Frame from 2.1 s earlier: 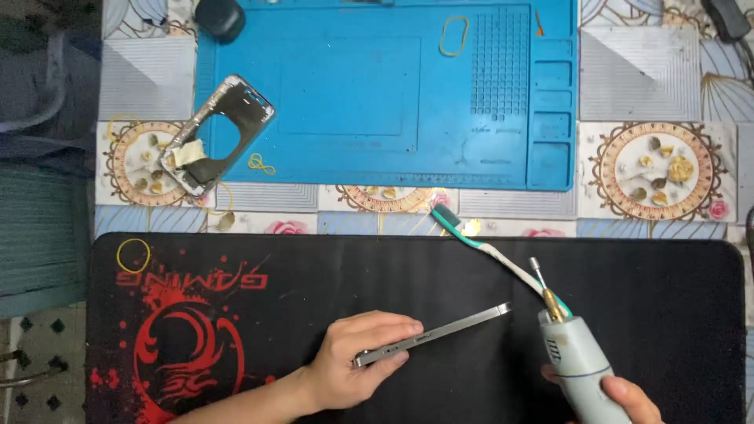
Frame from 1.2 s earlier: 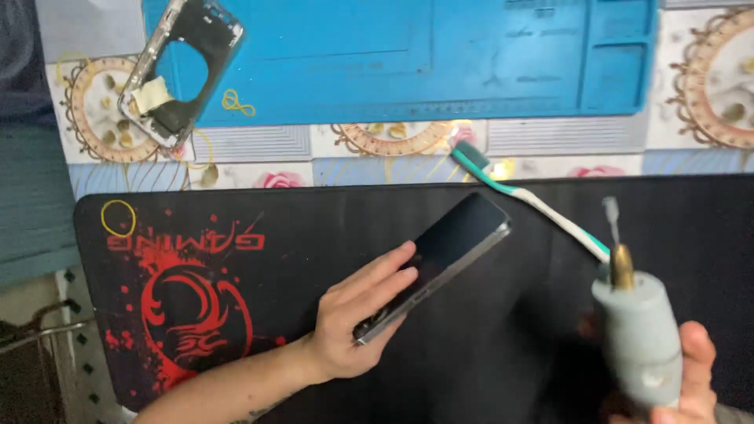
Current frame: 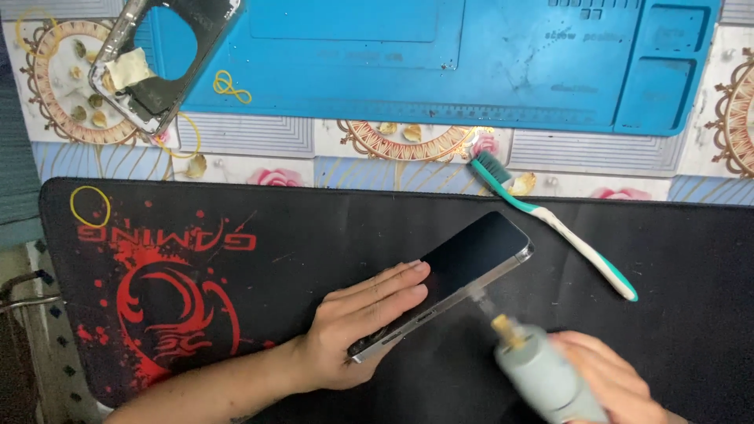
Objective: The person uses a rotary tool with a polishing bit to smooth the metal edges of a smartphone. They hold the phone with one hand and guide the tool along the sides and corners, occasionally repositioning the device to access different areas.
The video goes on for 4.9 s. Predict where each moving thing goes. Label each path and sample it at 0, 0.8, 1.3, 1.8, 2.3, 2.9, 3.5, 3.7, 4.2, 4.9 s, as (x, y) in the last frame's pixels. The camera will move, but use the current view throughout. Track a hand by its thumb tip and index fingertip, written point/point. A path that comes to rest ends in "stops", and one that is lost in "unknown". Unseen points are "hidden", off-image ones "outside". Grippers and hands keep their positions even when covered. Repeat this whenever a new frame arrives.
black smartphone with silver edges: (442, 286) (434, 287) (425, 296) (442, 337) (451, 327) (445, 322) (460, 309) (466, 307) (472, 309) (477, 309)
grey rotary tool: (544, 377) (577, 367) (559, 387) (530, 390) (546, 368) (642, 423) (606, 409) (601, 407) (579, 409) (596, 402)
left hand: (412, 330)/(421, 287) (399, 323)/(415, 289) (397, 336)/(408, 298) (418, 376)/(431, 326) (431, 382)/(443, 315) (419, 357)/(436, 314) (429, 339)/(449, 309) (431, 357)/(449, 310) (436, 369)/(453, 312) (442, 364)/(459, 309)
right hand: (582, 418)/(564, 372) outside/(599, 423) outside (573, 416)/(563, 376) (530, 406)/(548, 376) outside/(670, 422) outside outside outside/(583, 405) outside/(588, 399)

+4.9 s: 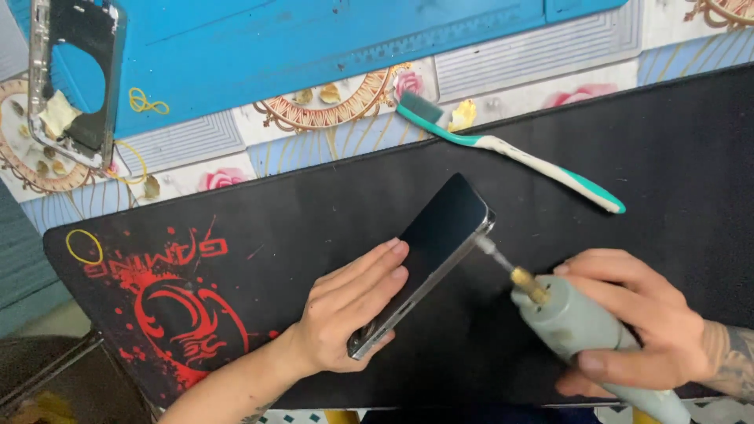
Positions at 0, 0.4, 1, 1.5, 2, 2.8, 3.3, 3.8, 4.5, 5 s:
black smartphone with silver edges: (423, 265) (422, 263) (419, 268) (421, 268) (421, 269) (408, 261) (413, 259) (422, 257) stops
grey rotary tool: (582, 333) (568, 332) (566, 331) (567, 328) (575, 326) (615, 328) (579, 347) (566, 335) (576, 332) (576, 333)
left hand: (395, 328)/(403, 269) (395, 324)/(402, 267) (392, 331)/(400, 270) (398, 329)/(404, 271) (399, 330)/(406, 273) (382, 314)/(387, 264) (384, 316)/(391, 266) (392, 318)/(397, 267) (395, 313)/(400, 267) (398, 306)/(404, 264)
right hand: (563, 379)/(566, 333) (556, 376)/(551, 287) (558, 374)/(559, 284) (557, 374)/(557, 304) (561, 390)/(567, 348) (599, 398)/(582, 337) outside/(598, 386) (562, 398)/(532, 307) (570, 397)/(586, 349) (572, 394)/(556, 311)

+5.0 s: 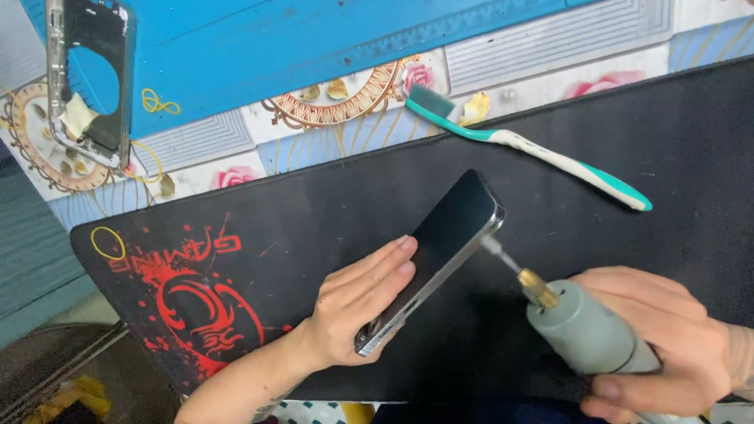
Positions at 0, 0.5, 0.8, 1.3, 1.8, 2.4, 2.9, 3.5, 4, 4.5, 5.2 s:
grey rotary tool: (591, 336) (580, 334) (583, 323) (579, 334) (580, 326) (588, 311) (561, 330) (562, 329) (561, 341) (574, 334) (569, 336)
left hand: (405, 307)/(410, 265) (407, 309)/(409, 266) (404, 310)/(409, 266) (403, 311)/(406, 264) (405, 306)/(407, 263) (403, 305)/(405, 262) (403, 300)/(405, 263) (402, 300)/(403, 263) (396, 309)/(398, 266) stops
right hand: (587, 398)/(571, 312) (578, 388)/(561, 304) (581, 379)/(566, 295) (584, 389)/(556, 312) (586, 388)/(565, 309) (592, 370)/(574, 303) (564, 391)/(549, 302) (567, 390)/(552, 306) (573, 405)/(558, 330) outside/(599, 382) (583, 398)/(569, 345)

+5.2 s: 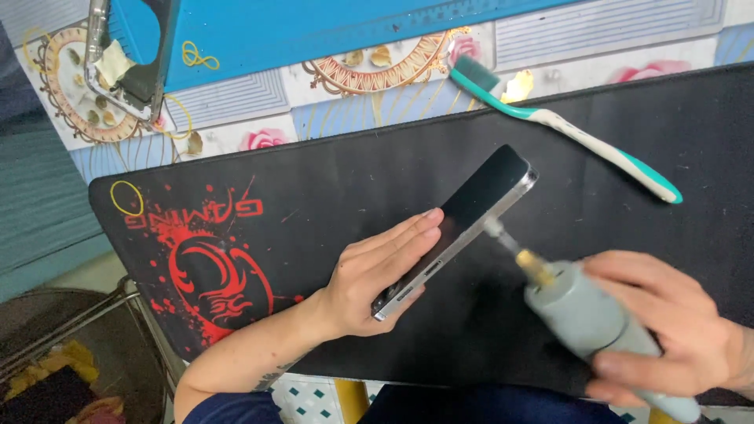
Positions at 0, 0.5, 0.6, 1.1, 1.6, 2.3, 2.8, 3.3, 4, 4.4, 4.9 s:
black smartphone with silver edges: (456, 231) (456, 230) (457, 231) (451, 234) (438, 244) (427, 245) (406, 247) (415, 242) (432, 245) (418, 251) (418, 246)
grey rotary tool: (591, 320) (609, 307) (583, 325) (604, 309) (567, 335) (586, 321) (593, 310) (547, 343) (603, 313) (619, 296) (571, 328)
left hand: (429, 276)/(434, 233) (427, 276)/(435, 233) (428, 275)/(437, 234) (423, 284)/(432, 235) (412, 292)/(415, 245) (387, 290)/(400, 246) (375, 288)/(385, 249) (382, 286)/(395, 245) (385, 293)/(404, 248) (391, 292)/(398, 247) (397, 290)/(400, 243)
right hand: (601, 381)/(593, 327) (606, 372)/(609, 323) (599, 370)/(586, 287) (587, 376)/(599, 320) (566, 395)/(566, 371) (575, 387)/(593, 361) (574, 377)/(600, 325) (561, 396)/(553, 347) (587, 371)/(606, 353) (609, 375)/(633, 336) (588, 398)/(583, 371)

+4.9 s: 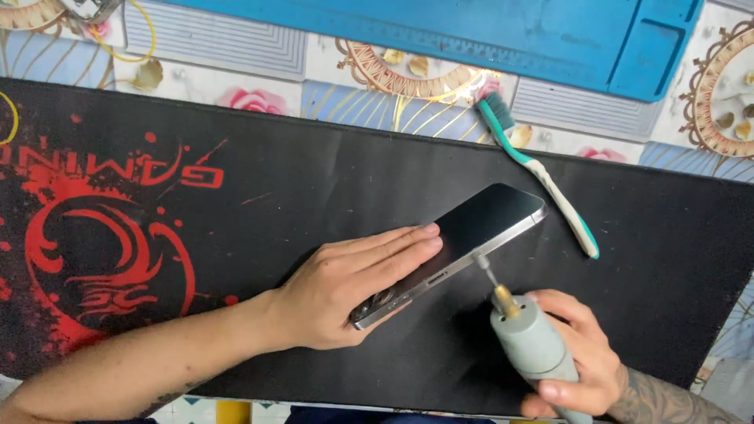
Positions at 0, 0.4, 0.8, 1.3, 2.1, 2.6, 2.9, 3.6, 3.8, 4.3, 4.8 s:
grey rotary tool: (534, 346) (522, 353) (540, 339) (528, 336) (541, 341) (544, 334) (543, 335) (575, 355) (556, 347) (563, 343) (547, 340)
right hand: (539, 409)/(549, 384) (529, 410)/(527, 345) (538, 407)/(551, 387) (538, 406)/(540, 366) (537, 410)/(552, 378) (538, 403)/(554, 373) (537, 405)/(551, 374) (568, 420)/(596, 393) (547, 403)/(581, 384) (547, 400)/(582, 377) (531, 395)/(562, 375)

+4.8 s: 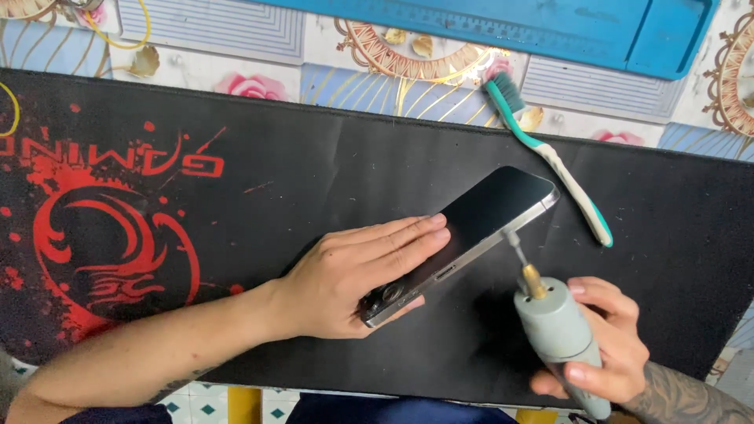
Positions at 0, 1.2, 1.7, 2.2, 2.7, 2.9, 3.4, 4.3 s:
grey rotary tool: (558, 331) (545, 333) (546, 332) (563, 322) (545, 332) (542, 333) (544, 342) (575, 320)
right hand: (541, 386)/(573, 367) (535, 386)/(550, 323) (538, 388)/(556, 339) (539, 381)/(567, 358) (534, 387)/(553, 350) (532, 390)/(556, 369) (551, 412)/(558, 370) (585, 374)/(589, 314)

